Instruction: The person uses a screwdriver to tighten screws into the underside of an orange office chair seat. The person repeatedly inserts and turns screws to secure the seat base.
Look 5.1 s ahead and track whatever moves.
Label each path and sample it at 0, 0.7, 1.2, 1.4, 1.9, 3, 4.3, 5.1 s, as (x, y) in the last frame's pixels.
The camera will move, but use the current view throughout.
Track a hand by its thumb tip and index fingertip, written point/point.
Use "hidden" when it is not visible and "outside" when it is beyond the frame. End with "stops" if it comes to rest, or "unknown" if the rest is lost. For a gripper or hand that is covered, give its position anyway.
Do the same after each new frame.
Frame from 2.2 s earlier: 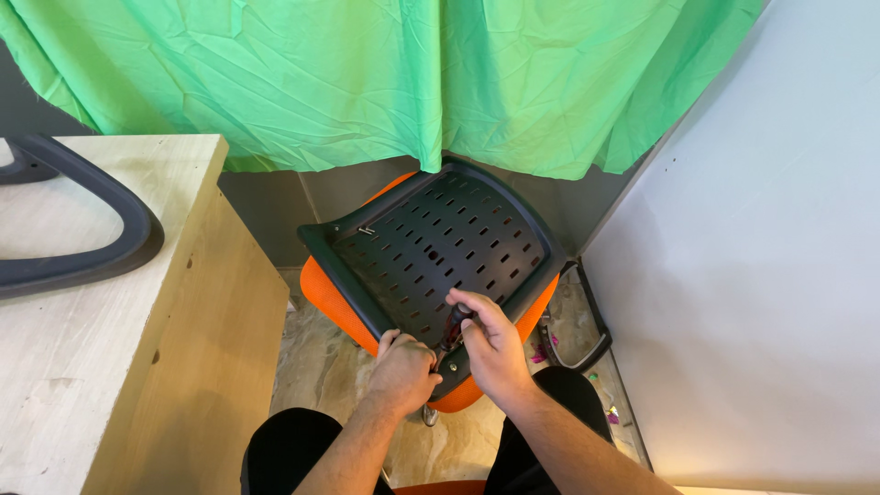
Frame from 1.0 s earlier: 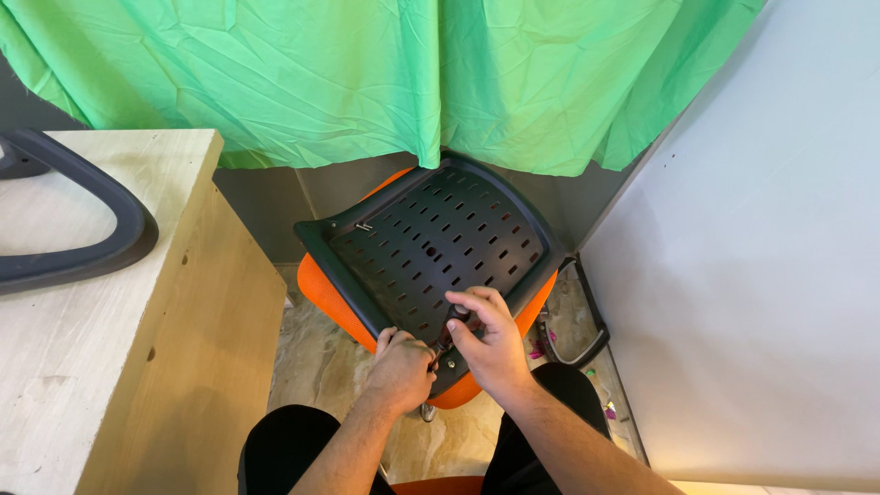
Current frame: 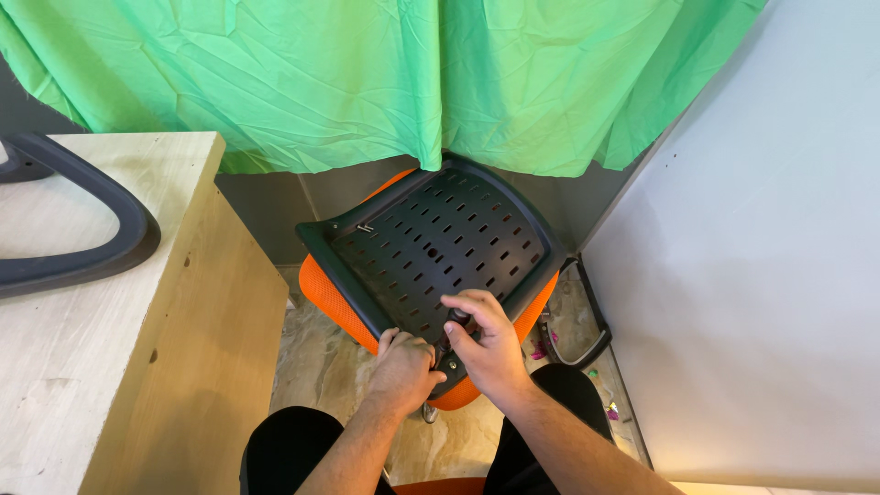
left hand: (443, 379)/(428, 372) (437, 381)/(429, 375) (441, 378)/(430, 372) (435, 376)/(434, 370) (436, 377)/(430, 373) (443, 373)/(438, 349) (441, 376)/(426, 370) (442, 370)/(438, 356)
right hand: (447, 329)/(442, 301) (457, 321)/(451, 291) (456, 322)/(447, 296) (464, 315)/(455, 286) (451, 323)/(450, 294) stops

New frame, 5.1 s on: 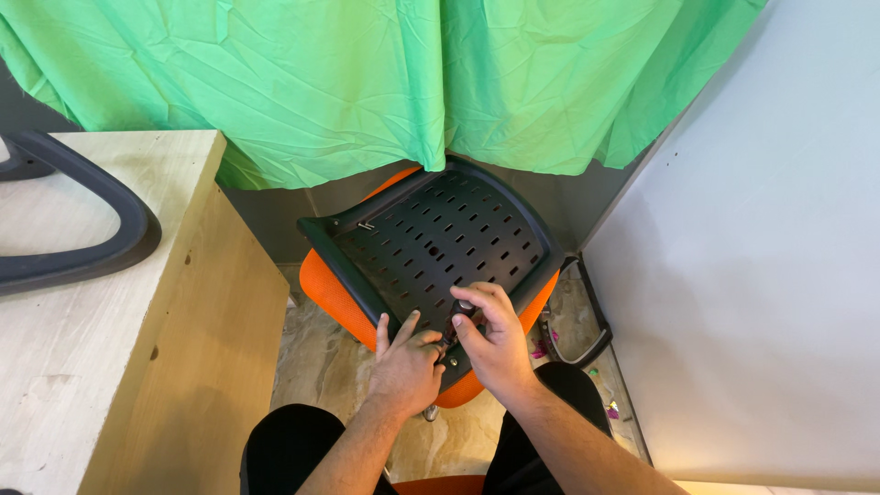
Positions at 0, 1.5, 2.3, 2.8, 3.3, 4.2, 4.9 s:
right hand: (457, 320)/(452, 291) (463, 313)/(463, 289) (470, 310)/(457, 286) (458, 317)/(458, 289) (463, 317)/(458, 288) (472, 307)/(457, 285) (464, 314)/(456, 284)

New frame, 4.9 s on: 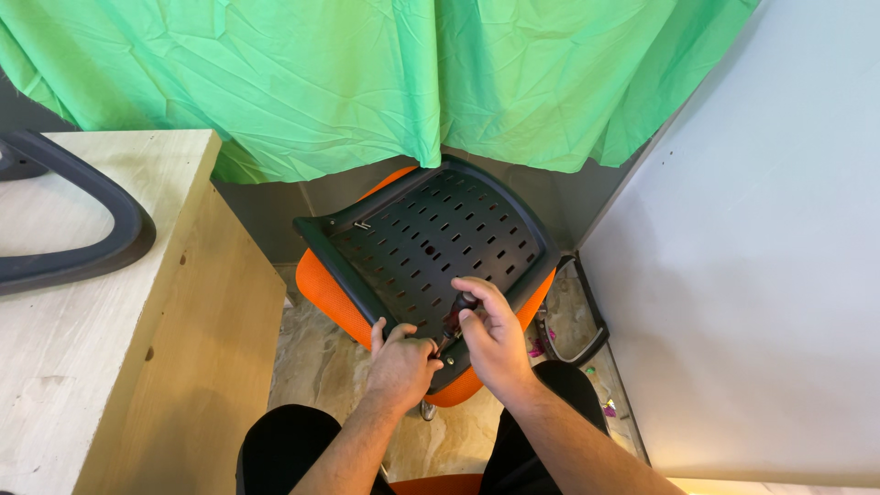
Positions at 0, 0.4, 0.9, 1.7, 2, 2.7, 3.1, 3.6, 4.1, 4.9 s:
red and black screwdriver: (459, 313) (467, 310) (497, 310) (495, 313) (495, 315) (495, 315) (496, 315) (494, 327) stops
left hand: (440, 366)/(433, 359) (440, 356)/(431, 350) (436, 344)/(432, 344) (432, 351)/(432, 339) (438, 354)/(440, 330) (445, 362)/(445, 362) (449, 359)/(447, 363) (448, 361)/(450, 359) (465, 354)/(452, 361) (464, 357)/(458, 359)
right hand: (462, 315)/(455, 285) (464, 316)/(469, 278) (497, 313)/(503, 292) (495, 318)/(496, 297) (495, 320)/(494, 299) (493, 321)/(493, 300) (495, 321)/(497, 298) (495, 331)/(499, 312) stops

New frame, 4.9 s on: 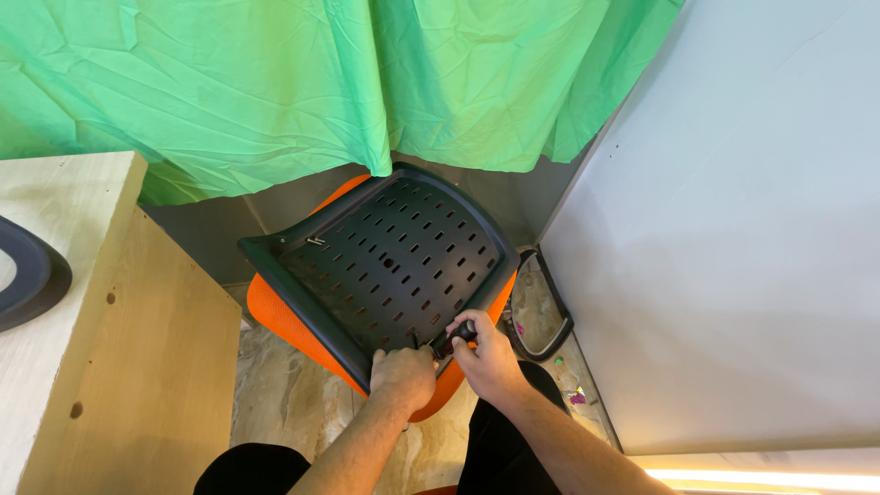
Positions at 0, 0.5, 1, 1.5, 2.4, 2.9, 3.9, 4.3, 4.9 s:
red and black screwdriver: (455, 338) (456, 338) (457, 340) (456, 339) (440, 343) (426, 349) (435, 346) (435, 350) (438, 356)
left hand: (428, 367)/(423, 369) (441, 361)/(424, 374) (438, 363)/(425, 373) (433, 367)/(426, 374) (442, 361)/(441, 343) (433, 360)/(424, 347) (422, 388)/(412, 377) (407, 389)/(404, 380) (407, 390)/(405, 377)
right hand: (456, 339)/(458, 323) (458, 339)/(461, 322) (452, 339)/(458, 328) (452, 337)/(459, 320) (439, 344)/(436, 318) (435, 348)/(419, 332) (443, 347)/(431, 327) (437, 360)/(437, 339) (440, 363)/(440, 354)

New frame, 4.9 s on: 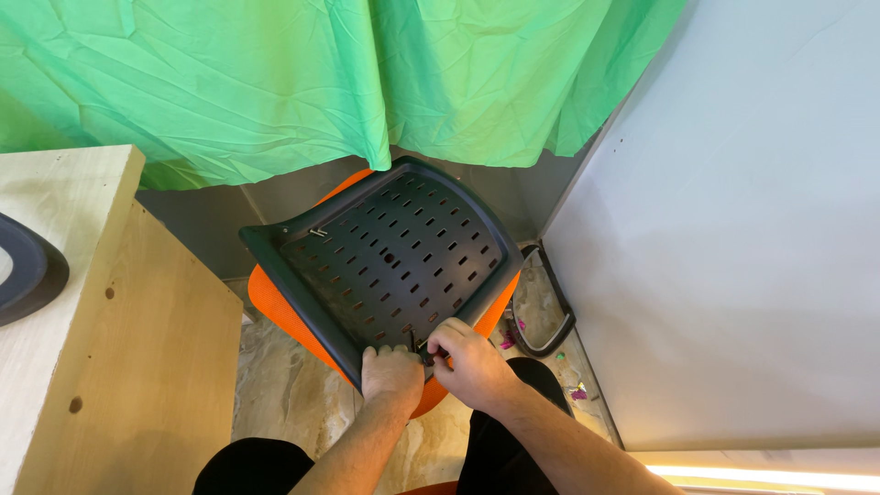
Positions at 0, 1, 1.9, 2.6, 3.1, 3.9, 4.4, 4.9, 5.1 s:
red and black screwdriver: (437, 353) (451, 348) (455, 341) (456, 341) (456, 343) (458, 343) (447, 341) (433, 344) (425, 350)
left hand: (406, 387)/(405, 374) (408, 389)/(405, 380) (395, 397)/(395, 382) (393, 391)/(397, 374) (406, 391)/(404, 375) (414, 378)/(408, 380) (410, 379)/(408, 380) (420, 368)/(408, 377) (421, 362)/(417, 358)
right hand: (440, 360)/(439, 351) (445, 351)/(453, 340) (449, 341)/(458, 331) (449, 339)/(459, 330) (450, 346)/(458, 334) (451, 342)/(461, 333) (442, 350)/(446, 324) (428, 350)/(425, 333) (426, 352)/(420, 337)

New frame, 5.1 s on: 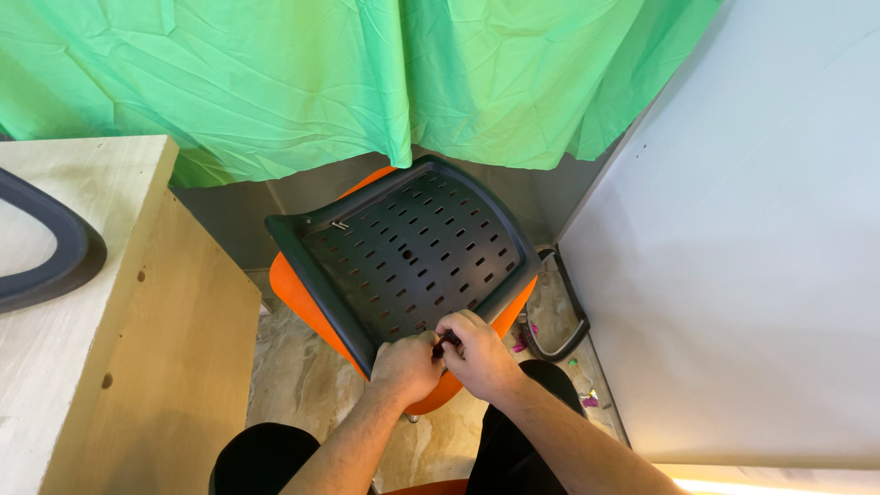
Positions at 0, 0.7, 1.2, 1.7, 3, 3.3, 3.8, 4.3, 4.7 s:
left hand: (439, 356)/(435, 352) (418, 346)/(423, 341) (417, 343)/(428, 338) (421, 347)/(431, 343) (391, 348)/(356, 337) (388, 353)/(364, 361) (388, 354)/(365, 367) (386, 351)/(365, 362) (388, 349)/(372, 364)
right hand: (445, 346)/(440, 331) (437, 344)/(435, 310) (431, 342)/(424, 308) (439, 343)/(440, 331) (419, 346)/(438, 339) (418, 343)/(434, 336) (433, 349)/(434, 340) (440, 354)/(434, 356) (431, 345)/(414, 329)

